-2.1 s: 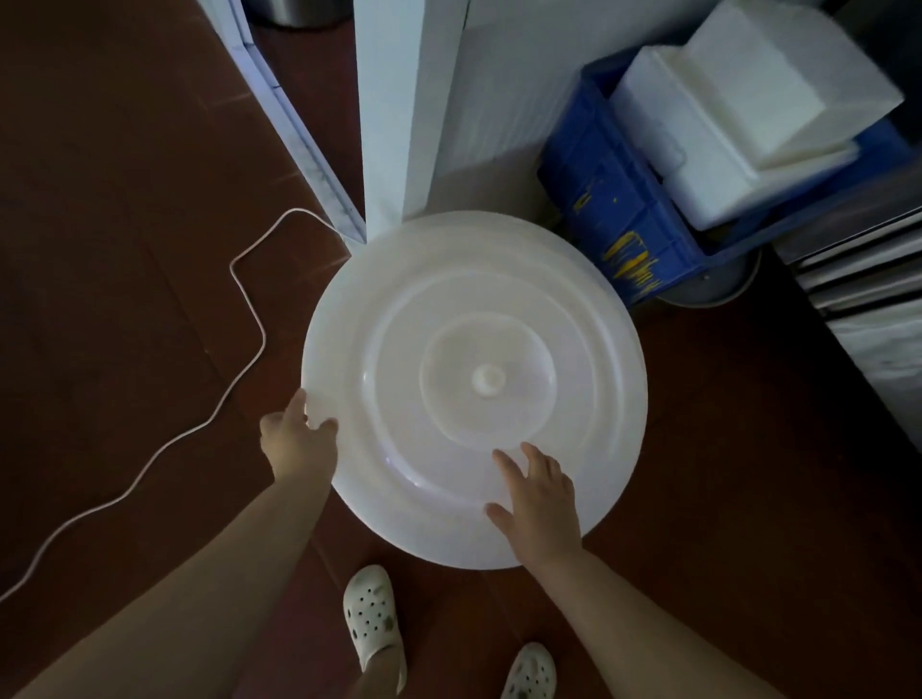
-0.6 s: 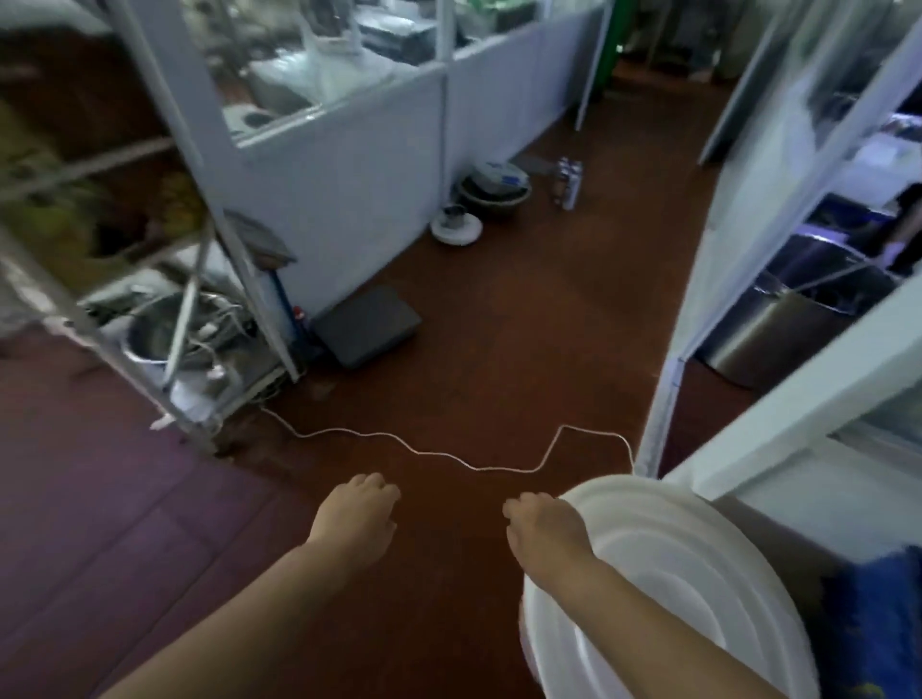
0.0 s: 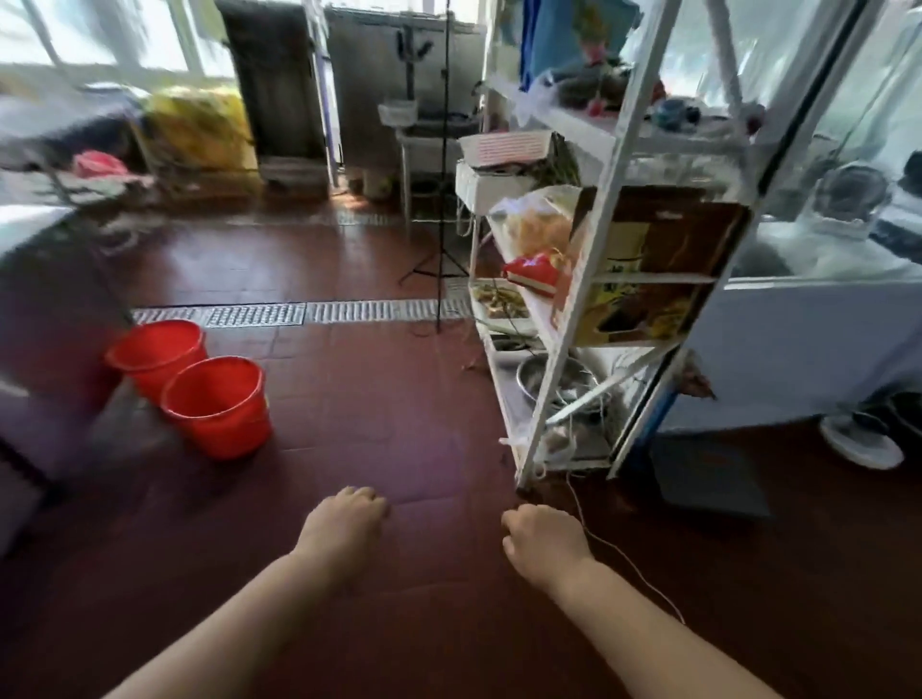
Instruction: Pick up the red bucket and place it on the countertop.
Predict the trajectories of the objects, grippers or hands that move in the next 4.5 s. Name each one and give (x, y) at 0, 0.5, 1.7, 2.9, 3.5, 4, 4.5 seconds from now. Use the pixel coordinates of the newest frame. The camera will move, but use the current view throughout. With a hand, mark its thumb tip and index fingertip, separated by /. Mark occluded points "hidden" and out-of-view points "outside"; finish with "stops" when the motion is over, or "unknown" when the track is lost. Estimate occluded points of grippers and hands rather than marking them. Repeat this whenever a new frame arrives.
left hand: (383, 518)/(381, 516) (230, 411)/(228, 407) (232, 218)/(230, 222) (138, 220)/(135, 227) (145, 255)/(148, 259) (180, 315)/(181, 324) (182, 322)/(185, 327)
right hand: (504, 528)/(506, 522) (321, 392)/(332, 393) (285, 199)/(291, 204) (153, 183)/(156, 189) (120, 232)/(121, 238) (136, 302)/(131, 308) (142, 306)/(126, 312)

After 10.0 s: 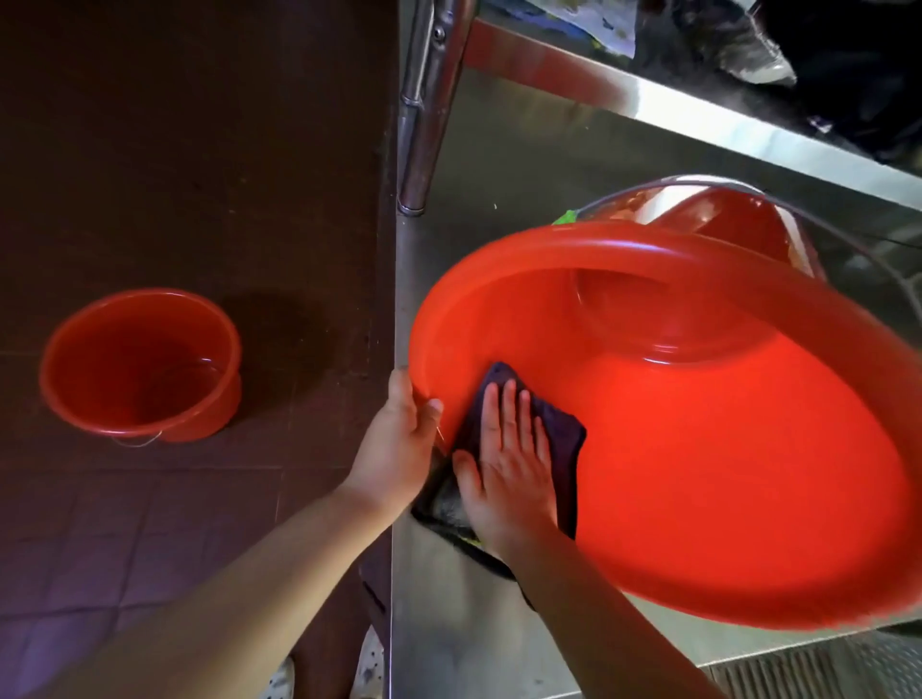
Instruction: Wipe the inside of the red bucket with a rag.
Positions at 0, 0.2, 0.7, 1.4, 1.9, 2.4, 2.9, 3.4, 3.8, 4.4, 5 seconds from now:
red plastic bucket with green handle grip: (677, 404) (676, 406) (667, 396) (631, 351) (627, 353) (651, 373) (652, 380) (659, 388) (643, 376) (657, 396) (634, 382)
dark gray rag: (504, 468) (540, 428) (579, 381) (522, 383) (520, 380) (530, 412) (540, 396) (503, 431) (551, 372) (499, 439) (522, 406)
left hand: (435, 396)/(431, 397) (434, 374)/(434, 368) (433, 415)/(434, 411) (387, 379)/(381, 383) (402, 404)/(405, 382) (415, 364)/(416, 344) (414, 424)/(422, 410) (401, 386)/(400, 379) (409, 405)/(406, 387) (416, 395)/(403, 373) (406, 418)/(409, 390)
right hand: (462, 456)/(493, 394) (500, 398)/(532, 352) (536, 345)/(569, 318) (484, 364)/(505, 311) (476, 355)/(508, 311) (495, 391)/(508, 330) (512, 365)/(533, 318) (469, 412)/(488, 348) (507, 341)/(533, 302) (453, 419)/(487, 355) (478, 371)/(513, 332)

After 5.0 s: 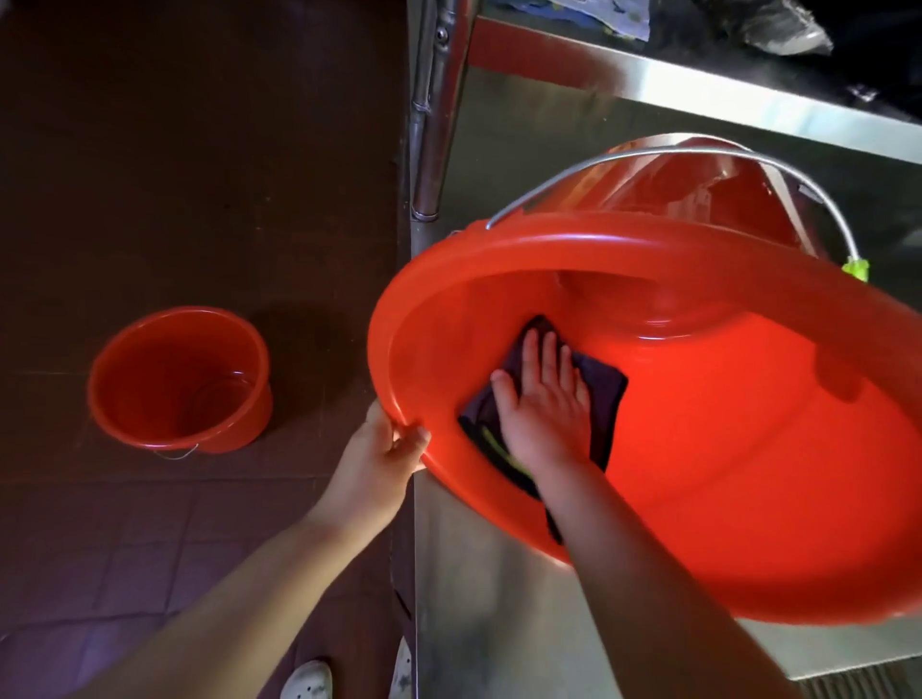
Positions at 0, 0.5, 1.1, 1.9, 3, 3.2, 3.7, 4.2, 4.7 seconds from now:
red plastic bucket with green handle grip: (663, 382) (685, 399) (682, 398) (677, 384) (703, 431) (703, 435) (703, 437) (692, 431) (707, 441)
dark gray rag: (545, 411) (541, 421) (560, 414) (583, 372) (604, 397) (576, 421) (540, 442) (561, 419) (547, 441)
left hand: (424, 427)/(425, 398) (407, 372)/(400, 364) (438, 436)/(442, 416) (417, 409)/(413, 404) (434, 440)/(445, 418) (441, 451)/(448, 435) (424, 396)/(420, 390) (402, 437)/(408, 425) (402, 379)/(405, 364)
right hand: (497, 376)/(533, 334) (507, 398)/(527, 343) (523, 381)/(555, 338) (545, 342)/(565, 303) (568, 366)/(588, 323) (545, 383)/(572, 339) (506, 418)/(531, 358) (530, 387)/(562, 343) (512, 412)/(542, 357)

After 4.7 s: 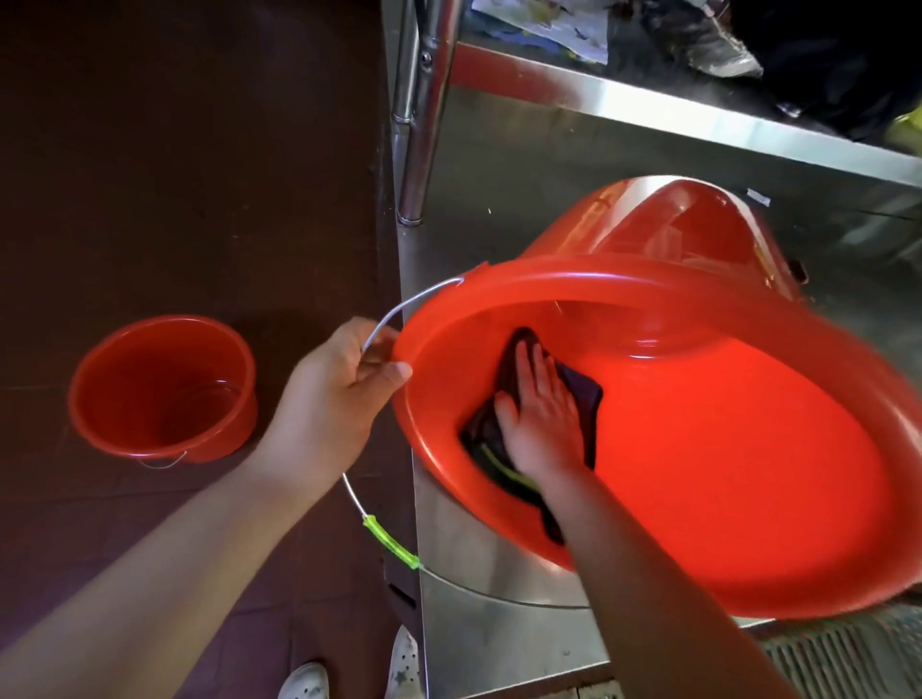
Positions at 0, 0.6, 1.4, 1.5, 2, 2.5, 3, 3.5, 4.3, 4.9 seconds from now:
red plastic bucket with green handle grip: (666, 401) (655, 397) (649, 353) (648, 349) (678, 383) (678, 368) (665, 415) (678, 408) (672, 432) (665, 420)
dark gray rag: (532, 422) (504, 444) (576, 372) (576, 371) (483, 467) (570, 391) (514, 446) (573, 395) (514, 469) (577, 400)
left hand: (405, 363)/(409, 348) (414, 366)/(402, 355) (426, 340)/(404, 298) (406, 370)/(391, 316) (432, 347)/(417, 327) (489, 270)/(448, 249) (448, 396)/(419, 366) (470, 334)/(430, 300) (435, 386)/(410, 382) (442, 425)/(425, 405)
right hand: (499, 398)/(524, 347) (470, 413)/(502, 365) (536, 344)/(561, 314) (536, 343)/(560, 314) (449, 444)/(480, 380) (544, 357)/(562, 326) (485, 416)/(512, 362) (545, 369)/(563, 329) (481, 451)/(503, 390) (544, 370)/(567, 336)

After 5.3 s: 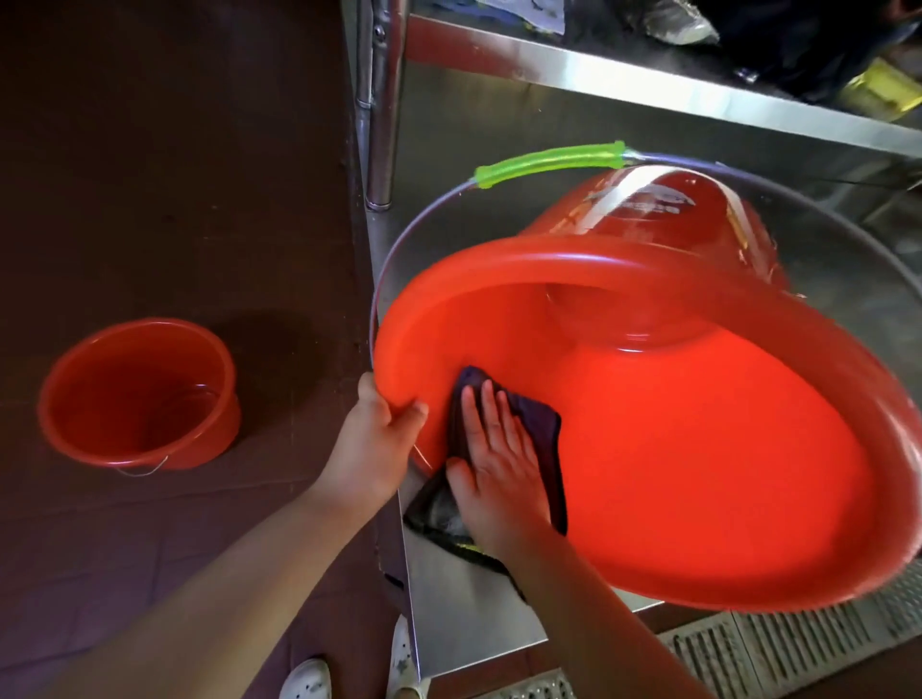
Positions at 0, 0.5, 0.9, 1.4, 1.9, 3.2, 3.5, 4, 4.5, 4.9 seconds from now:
red plastic bucket with green handle grip: (645, 392) (644, 388) (643, 392) (629, 379) (636, 392) (647, 437) (720, 438) (828, 537) (862, 379) (872, 340)
dark gray rag: (490, 468) (557, 379) (495, 475) (542, 379) (485, 453) (505, 460) (581, 450) (579, 524) (687, 346) (621, 351)
left hand: (420, 396)/(396, 379) (419, 397)/(402, 385) (418, 424)/(400, 401) (385, 373)/(370, 380) (397, 424)/(381, 393) (400, 401)/(381, 396) (427, 361)/(397, 375) (530, 319)/(483, 325) (604, 241)/(577, 233) (630, 250)/(599, 237)
right hand: (454, 462)/(467, 389) (520, 355)/(541, 318) (452, 457)/(473, 392) (505, 359)/(523, 315) (441, 432)/(471, 372) (464, 437)/(489, 379) (553, 416)/(570, 390) (592, 461)/(568, 438) (691, 317)/(685, 284) (581, 385)/(572, 345)

